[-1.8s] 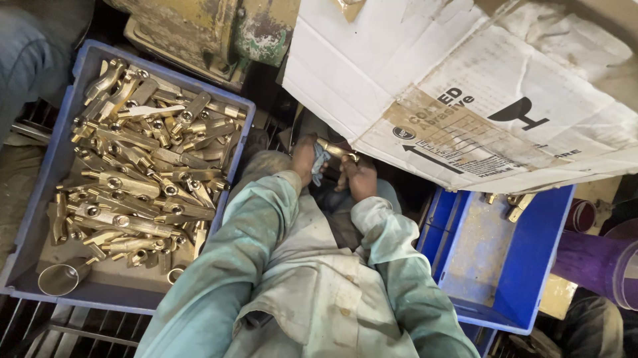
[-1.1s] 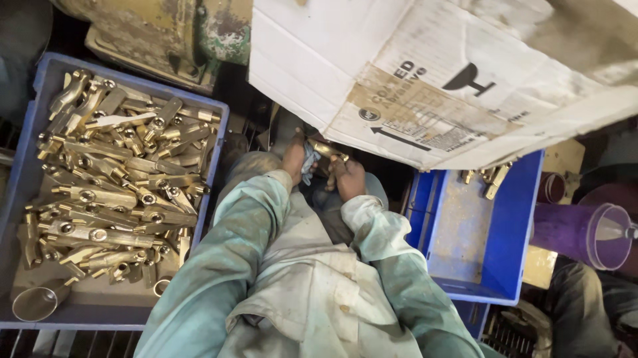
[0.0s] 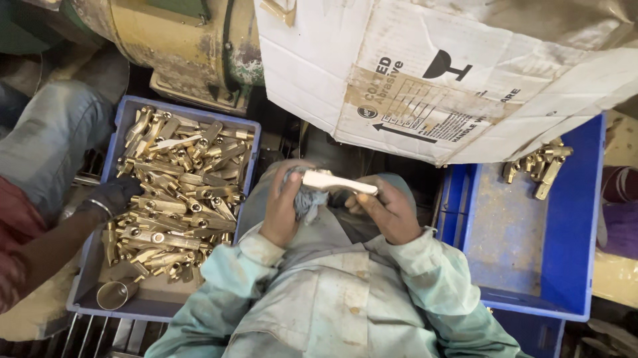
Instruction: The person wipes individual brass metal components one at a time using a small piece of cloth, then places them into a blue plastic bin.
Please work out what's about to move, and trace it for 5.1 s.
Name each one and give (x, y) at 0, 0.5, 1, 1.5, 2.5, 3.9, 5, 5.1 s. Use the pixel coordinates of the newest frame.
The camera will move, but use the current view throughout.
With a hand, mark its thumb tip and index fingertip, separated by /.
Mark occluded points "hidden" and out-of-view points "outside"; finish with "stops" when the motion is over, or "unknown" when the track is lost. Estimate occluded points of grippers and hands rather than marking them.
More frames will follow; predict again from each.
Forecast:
small blue-grey cloth: (309, 202) (310, 173) (319, 171) (329, 175) (223, 196) (269, 180) (370, 201) (370, 206)
brass handle piece: (337, 182) (327, 154) (333, 154) (349, 161) (228, 169) hidden hidden hidden
brass handle piece: hidden hidden hidden hidden hidden hidden (435, 203) (411, 203)
left hand: (294, 175)/(310, 171) (304, 144)/(311, 149) (312, 145)/(318, 149) (322, 145)/(335, 156) (209, 173)/(208, 167) (276, 179)/(271, 173) (363, 178)/(378, 174) (368, 173)/(383, 173)
right hand: (362, 196)/(354, 192) (343, 156)/(340, 168) (346, 158)/(345, 170) (363, 164)/(359, 177) (361, 201)/(354, 204) (487, 162)/(504, 157) (430, 206)/(429, 181) (405, 211)/(413, 181)

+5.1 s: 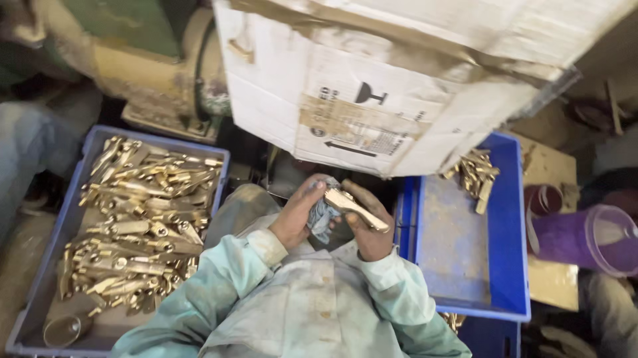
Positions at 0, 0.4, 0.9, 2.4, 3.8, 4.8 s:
small blue-grey cloth: (322, 214) (300, 198) (300, 195) (286, 191) (304, 196) (291, 202)
brass handle piece: (356, 209) (328, 199) (319, 183) (298, 178) (318, 183) (325, 201)
left hand: (319, 184)/(333, 185) (300, 173)/(308, 176) (295, 167)/(307, 181) (276, 171)/(284, 169) (293, 170)/(306, 178) (287, 187)/(300, 179)
right hand: (348, 215)/(356, 190) (338, 218)/(337, 221) (326, 190)/(327, 201) (307, 182)/(305, 186) (323, 187)/(321, 199) (343, 220)/(343, 199)

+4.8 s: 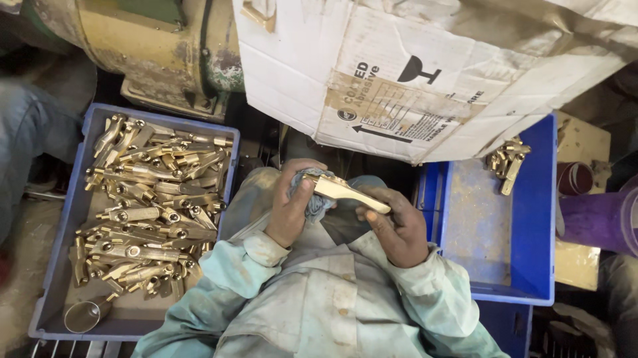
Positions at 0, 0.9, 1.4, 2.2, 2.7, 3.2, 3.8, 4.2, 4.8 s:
small blue-grey cloth: (312, 197) (294, 171) (305, 179) (309, 174) (302, 171) (294, 172) (298, 173) (307, 176) (314, 174)
brass handle piece: (349, 194) (308, 154) (336, 183) (328, 161) (319, 157) (310, 156) (311, 157) (321, 161) (329, 161)
left hand: (308, 180)/(321, 169) (287, 142)/(292, 146) (313, 164)/(315, 157) (300, 143)/(315, 159) (294, 145)/(303, 153) (285, 146)/(295, 152) (288, 148)/(297, 154) (299, 150)/(309, 158) (300, 144)/(316, 155)
right hand: (369, 214)/(368, 191) (323, 155)/(322, 164) (363, 183)/(358, 201) (337, 166)/(335, 177) (327, 162)/(325, 174) (317, 159)/(317, 171) (318, 160)/(319, 171) (328, 163)/(326, 174) (335, 165)/(333, 178)

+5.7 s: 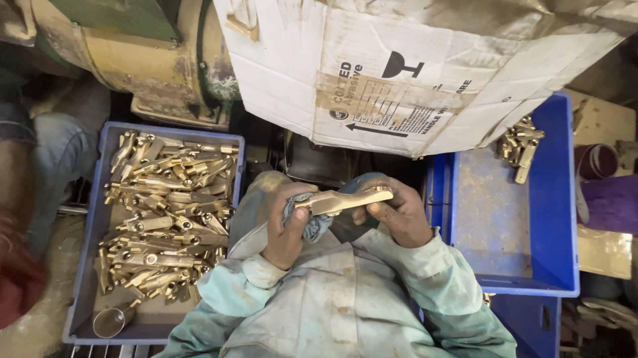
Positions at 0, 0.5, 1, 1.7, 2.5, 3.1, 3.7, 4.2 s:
small blue-grey cloth: (309, 219) (305, 184) (306, 175) (151, 197) (254, 188) (251, 192) (328, 196) (323, 200)
brass handle piece: (345, 201) (326, 169) (324, 159) hidden hidden hidden hidden (159, 204)
brass handle piece: hidden hidden hidden hidden hidden (463, 146) (419, 208) (353, 195)
left hand: (302, 209)/(309, 189) (300, 158)/(304, 156) (299, 148)/(303, 155) (166, 194)/(153, 186) (266, 188)/(260, 177) (262, 198)/(256, 180) (329, 189)/(330, 175) (324, 172)/(335, 171)
right hand: (371, 206)/(360, 196) (338, 173)/(337, 184) (331, 159)/(330, 173) (377, 193)/(370, 194) (453, 135)/(460, 139) (450, 159)/(444, 164) (412, 227)/(412, 223) (359, 215)/(361, 219)

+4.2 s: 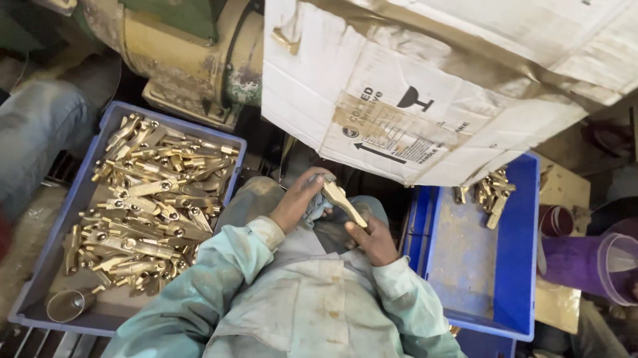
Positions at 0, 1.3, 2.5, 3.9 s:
small blue-grey cloth: (317, 204) (304, 189) (300, 188) (313, 199)
brass handle piece: (344, 204) (318, 176) (311, 175) (339, 192)
left hand: (322, 178)/(331, 180) (297, 163)/(305, 171) (291, 165)/(297, 171) (302, 181)/(312, 170)
right hand: (347, 223)/(347, 227) (326, 182)/(323, 187) (319, 179)/(317, 188) (358, 210)/(359, 191)

